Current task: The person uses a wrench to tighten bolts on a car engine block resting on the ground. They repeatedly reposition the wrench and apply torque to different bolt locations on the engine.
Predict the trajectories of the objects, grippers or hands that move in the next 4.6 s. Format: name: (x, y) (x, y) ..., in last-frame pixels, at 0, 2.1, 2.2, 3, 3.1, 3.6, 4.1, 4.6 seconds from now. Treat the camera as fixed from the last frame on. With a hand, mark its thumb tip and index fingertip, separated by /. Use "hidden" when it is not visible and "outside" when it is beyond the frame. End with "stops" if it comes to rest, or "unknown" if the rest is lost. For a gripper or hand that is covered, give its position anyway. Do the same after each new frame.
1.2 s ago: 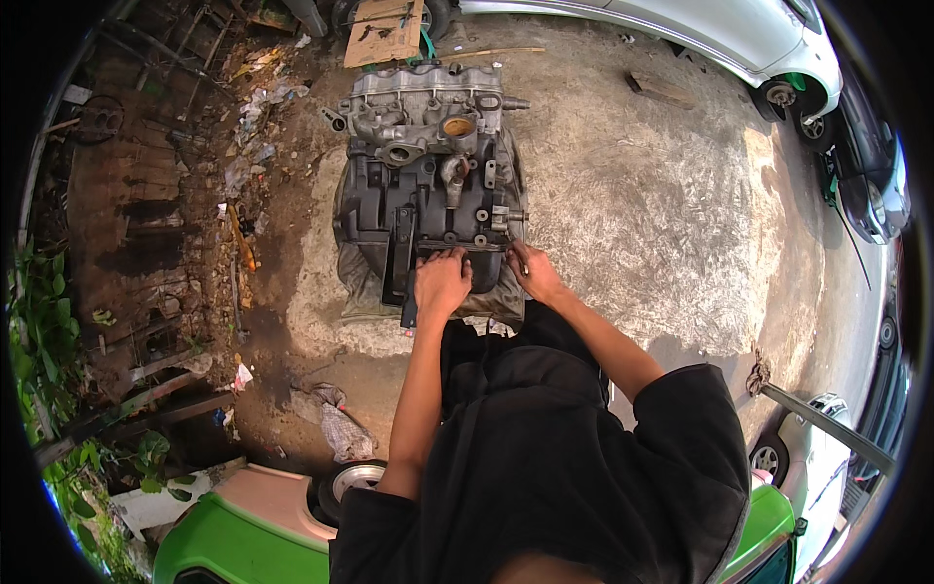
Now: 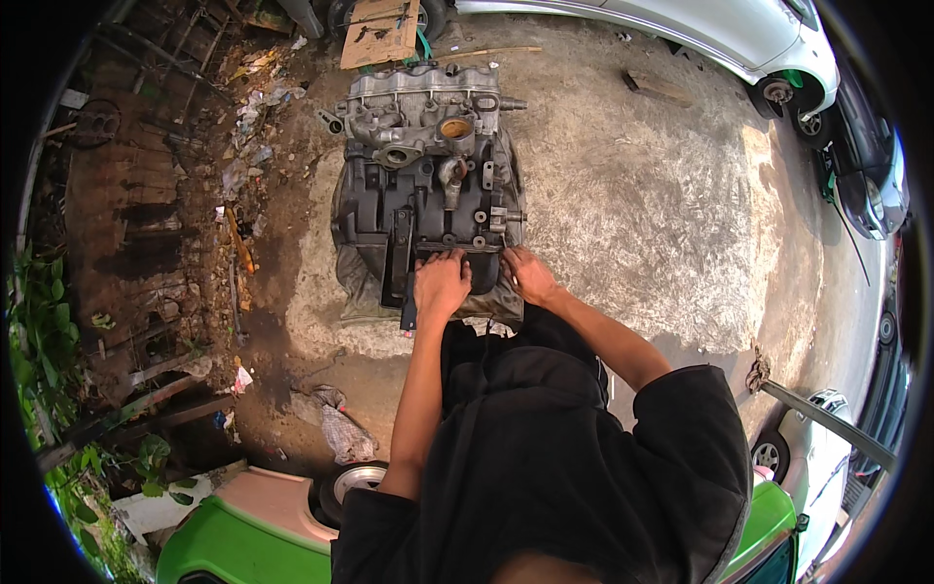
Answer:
small metal wrench: (509, 263) (510, 238) (511, 237) (510, 230) (516, 231) (524, 239) (510, 249) (504, 253)
right hand: (505, 267)/(503, 256) (507, 241)/(509, 242) (509, 239)/(510, 239) (524, 216)/(505, 233) (527, 221)/(513, 240) (525, 248)/(527, 237) (515, 274)/(504, 248) (502, 254)/(507, 268)

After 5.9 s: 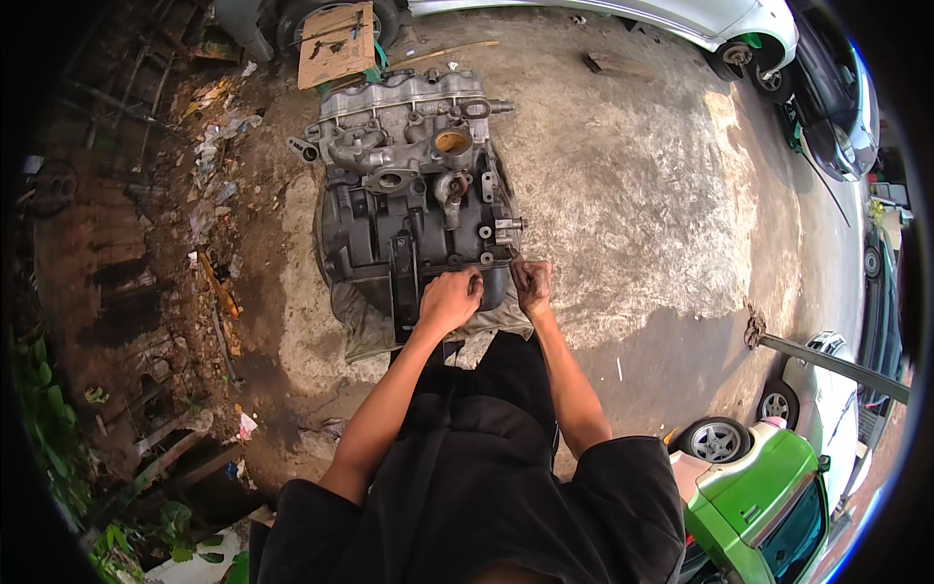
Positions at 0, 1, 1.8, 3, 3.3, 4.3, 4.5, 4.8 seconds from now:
small metal wrench: (517, 257) (515, 257) (526, 238) (529, 245) (516, 254) stops
left hand: (478, 285)/(476, 281) (478, 284)/(476, 280) (473, 279)/(467, 271) (464, 271)/(457, 267) (465, 271)/(458, 265) (471, 273)/(463, 265) (472, 275)/(465, 267) (474, 279)/(468, 271)
right hand: (525, 264)/(527, 284) (554, 257)/(531, 271) (537, 218)/(522, 234) (535, 262)/(526, 234) (521, 270)/(510, 240) (514, 272)/(514, 261) (516, 261)/(517, 255) (530, 256)/(523, 256)

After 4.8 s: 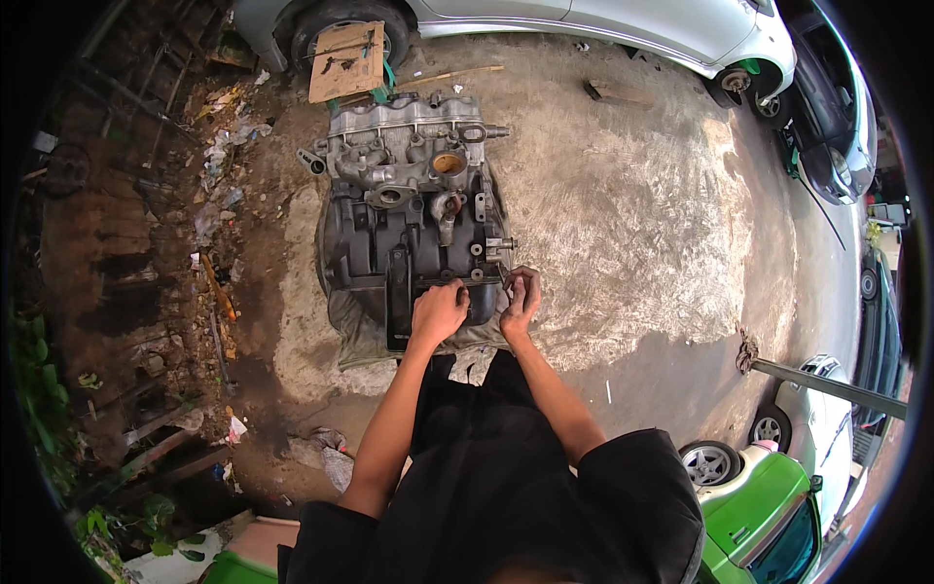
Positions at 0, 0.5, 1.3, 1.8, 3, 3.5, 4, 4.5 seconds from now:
small metal wrench: (505, 279) (506, 279) (509, 273) (511, 272) (583, 219) (560, 96) (496, 44) (433, 12)
left hand: (465, 294)/(460, 287) (467, 304)/(459, 305) (469, 297)/(462, 295) (468, 290)/(462, 289) (561, 238)/(561, 236) (541, 111)/(544, 106) (475, 62)/(477, 60) (438, 34)/(438, 34)
right hand: (519, 275)/(512, 275) (547, 280)/(523, 280) (523, 255)/(522, 257) (506, 274)/(507, 260) (593, 225)/(582, 212) (570, 100)/(559, 93) (505, 44)/(494, 44) (442, 9)/(432, 12)

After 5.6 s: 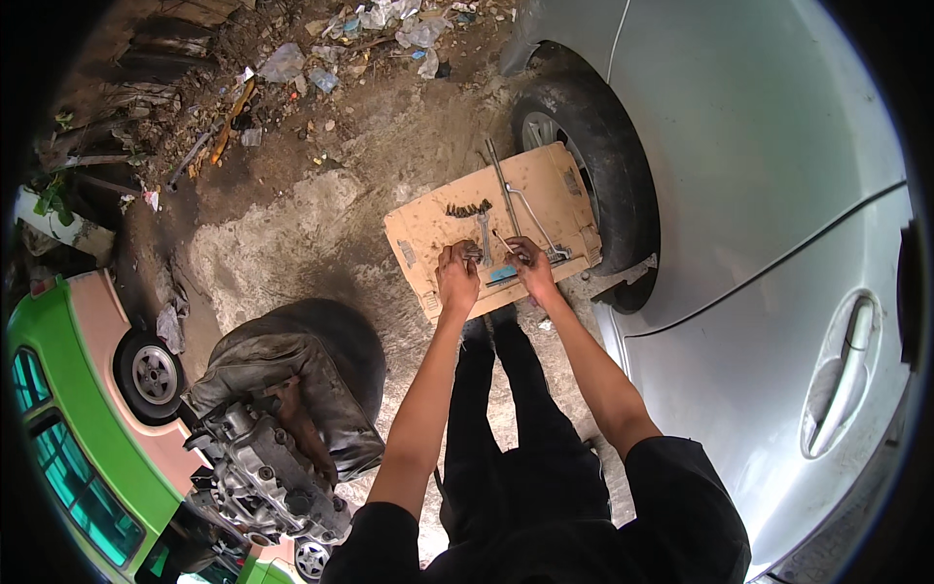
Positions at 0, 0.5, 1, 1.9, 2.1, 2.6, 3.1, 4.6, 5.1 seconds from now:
small metal wrench: (505, 244) (502, 239) (498, 238) (434, 430) (387, 483) (333, 515) (302, 518) (314, 499) (313, 500)
left hand: (470, 262)/(466, 247) (470, 253)/(463, 243) (469, 262)/(469, 242) (430, 450)/(427, 445) (387, 491)/(386, 487) (327, 521)/(327, 516) (299, 525)/(300, 518) (259, 509)/(267, 505) (264, 507)/(271, 501)
right hand: (506, 258)/(505, 241) (506, 253)/(503, 238) (502, 250)/(499, 236) (431, 449)/(444, 437) (389, 497)/(401, 483) (336, 525)/(338, 516) (302, 525)/(307, 520) (300, 498)/(309, 495) (301, 496)/(308, 495)

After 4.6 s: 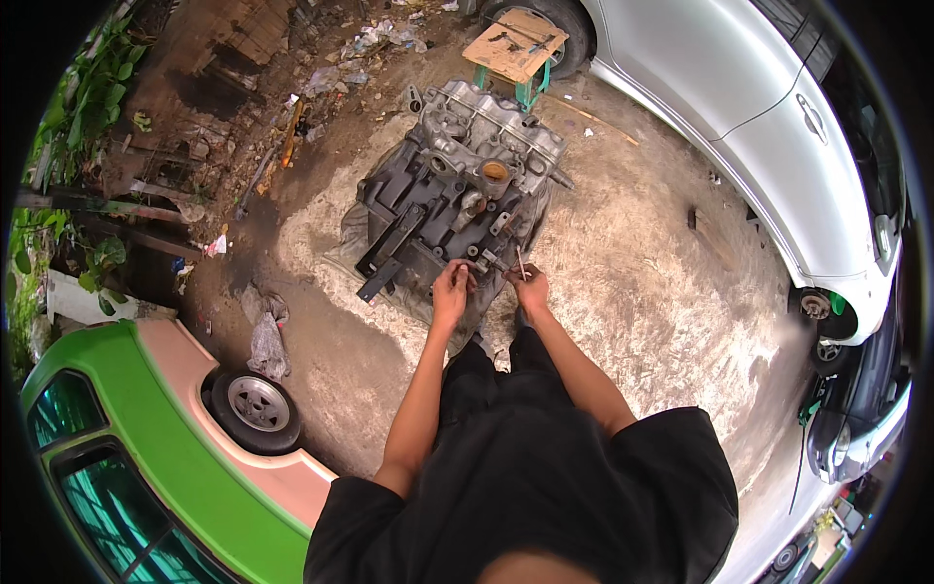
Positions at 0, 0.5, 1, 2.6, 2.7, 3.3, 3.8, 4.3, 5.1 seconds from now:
left hand: (466, 263)/(473, 265) (471, 256)/(477, 260) (478, 257)/(483, 259) (467, 263)/(469, 259) (460, 258)/(463, 254) (449, 255)/(450, 249) (450, 259)/(451, 254) (470, 277)/(478, 244) (467, 294)/(481, 257)

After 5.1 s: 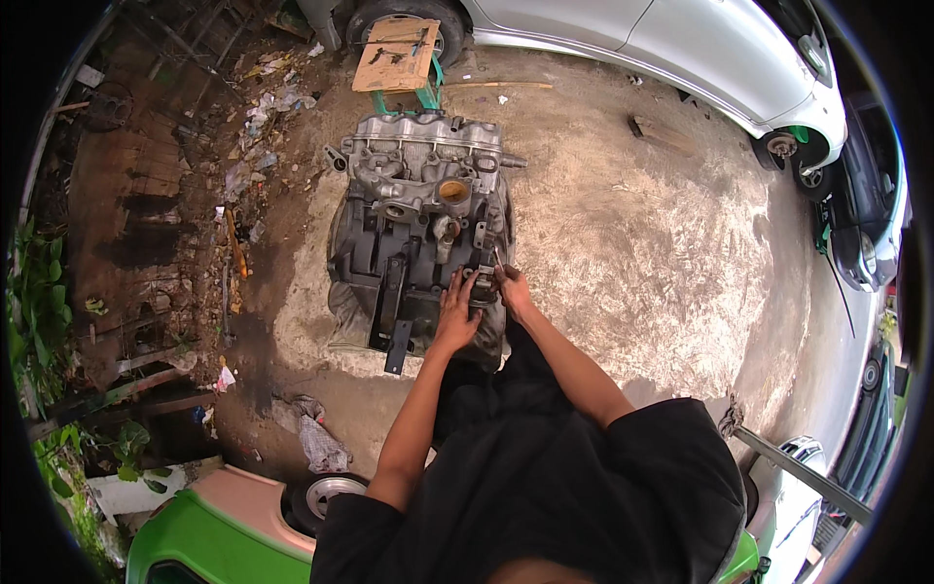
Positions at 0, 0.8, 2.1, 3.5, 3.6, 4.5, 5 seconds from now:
small metal wrench: (499, 261) (506, 259) (495, 292) (520, 279) (518, 286) (503, 299) (499, 301)
right hand: (494, 264)/(491, 273) (495, 266)/(494, 267) (491, 312)/(493, 280) (534, 276)/(527, 278) (530, 285)/(521, 280) (498, 306)/(502, 287) (494, 309)/(498, 289)

